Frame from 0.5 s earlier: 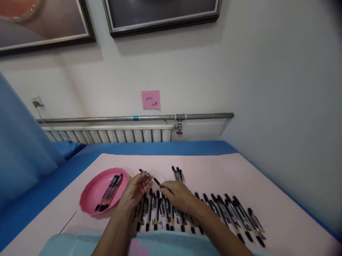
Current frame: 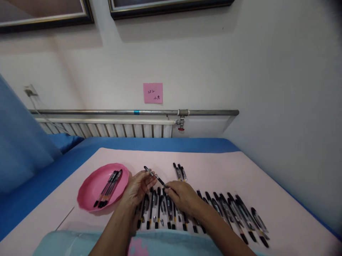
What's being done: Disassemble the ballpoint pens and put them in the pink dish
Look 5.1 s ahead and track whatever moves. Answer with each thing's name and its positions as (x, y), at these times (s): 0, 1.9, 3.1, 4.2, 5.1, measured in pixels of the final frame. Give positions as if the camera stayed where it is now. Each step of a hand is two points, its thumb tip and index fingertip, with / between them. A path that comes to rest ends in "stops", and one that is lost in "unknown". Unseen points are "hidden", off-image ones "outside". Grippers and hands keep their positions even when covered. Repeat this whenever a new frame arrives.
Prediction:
black and clear ballpoint pen: (165, 186) (119, 175) hidden hidden hidden
clear pen cap with black clip: (149, 171) (115, 163) hidden hidden hidden
black and clear ballpoint pen barrel: (177, 172) (177, 172) (177, 172) (192, 162) (169, 179)
thin black ink refill: hidden hidden hidden (181, 176) (157, 161)
left hand: (149, 172)/(149, 170) (116, 166)/(116, 164) (167, 172)/(168, 173) (182, 171)/(182, 171) (160, 166)/(161, 162)
right hand: (167, 188)/(168, 194) (163, 182)/(164, 186) (202, 160)/(199, 163) (196, 162)/(195, 166) (177, 182)/(174, 181)

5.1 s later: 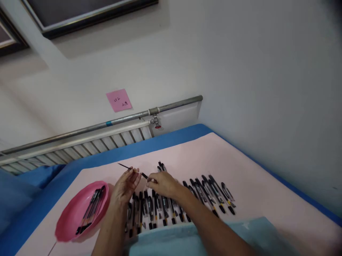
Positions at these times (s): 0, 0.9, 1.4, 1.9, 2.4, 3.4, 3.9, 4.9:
right hand: (149, 182)/(147, 183) (149, 187)/(147, 187) (148, 186)/(149, 187) (148, 186)/(150, 186) (147, 185)/(148, 187) (146, 186)/(147, 188) (146, 186)/(147, 189) (145, 188)/(145, 191)

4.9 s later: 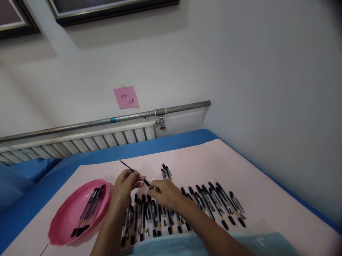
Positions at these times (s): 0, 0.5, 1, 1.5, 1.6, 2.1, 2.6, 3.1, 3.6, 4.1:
black and clear ballpoint pen barrel: (152, 187) (152, 187) (157, 180) (176, 160) (178, 158) (179, 159) (159, 180) (158, 181) (157, 182) (153, 187)
thin black ink refill: (131, 169) (132, 169) (147, 166) hidden hidden hidden hidden hidden hidden hidden
small silver pen tip cone: hidden hidden hidden hidden hidden (167, 181) (146, 174) (145, 175) (144, 177) (142, 178)
left hand: (140, 171)/(136, 173) (140, 170)/(136, 173) (146, 172)/(147, 171) (163, 174)/(164, 173) (164, 175)/(166, 174) (167, 183)/(169, 182) (145, 176)/(144, 171) (144, 177)/(144, 173) (143, 179)/(144, 176) (143, 176)/(141, 176)
right hand: (151, 191)/(152, 195) (151, 191)/(152, 195) (153, 180)/(155, 184) (172, 159)/(171, 164) (174, 157)/(172, 162) (174, 157)/(173, 162) (158, 183)/(160, 184) (157, 184)/(159, 184) (158, 184)/(160, 185) (152, 188)/(154, 190)

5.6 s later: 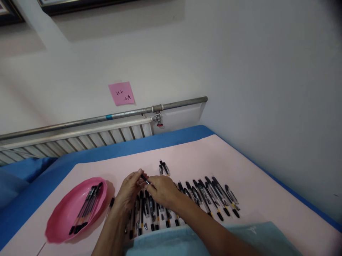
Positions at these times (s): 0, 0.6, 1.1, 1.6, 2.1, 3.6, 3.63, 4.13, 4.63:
black and clear ballpoint pen barrel: (150, 183) (150, 183) (175, 154) (155, 175) (138, 195) (134, 192) (135, 192) (124, 187) (87, 200)
small silver pen tip cone: (141, 174) (141, 176) (172, 143) (145, 165) hidden hidden hidden hidden hidden
clear pen cap with black clip: hidden hidden (162, 169) (132, 169) (120, 184) (124, 185) (125, 185) (113, 179) (88, 188)
left hand: (142, 170)/(143, 172) (142, 172)/(142, 175) (161, 168)/(160, 169) (134, 170)/(136, 171) (120, 185)/(118, 185) (127, 187)/(125, 186) (128, 187)/(126, 186) (117, 183)/(117, 182) (85, 195)/(88, 194)
right hand: (147, 184)/(148, 186) (146, 186)/(150, 191) (173, 153)/(173, 161) (153, 178)/(155, 181) (137, 199)/(141, 204) (137, 197)/(138, 195) (137, 197)/(139, 194) (133, 193)/(136, 191) (134, 197)/(136, 200)

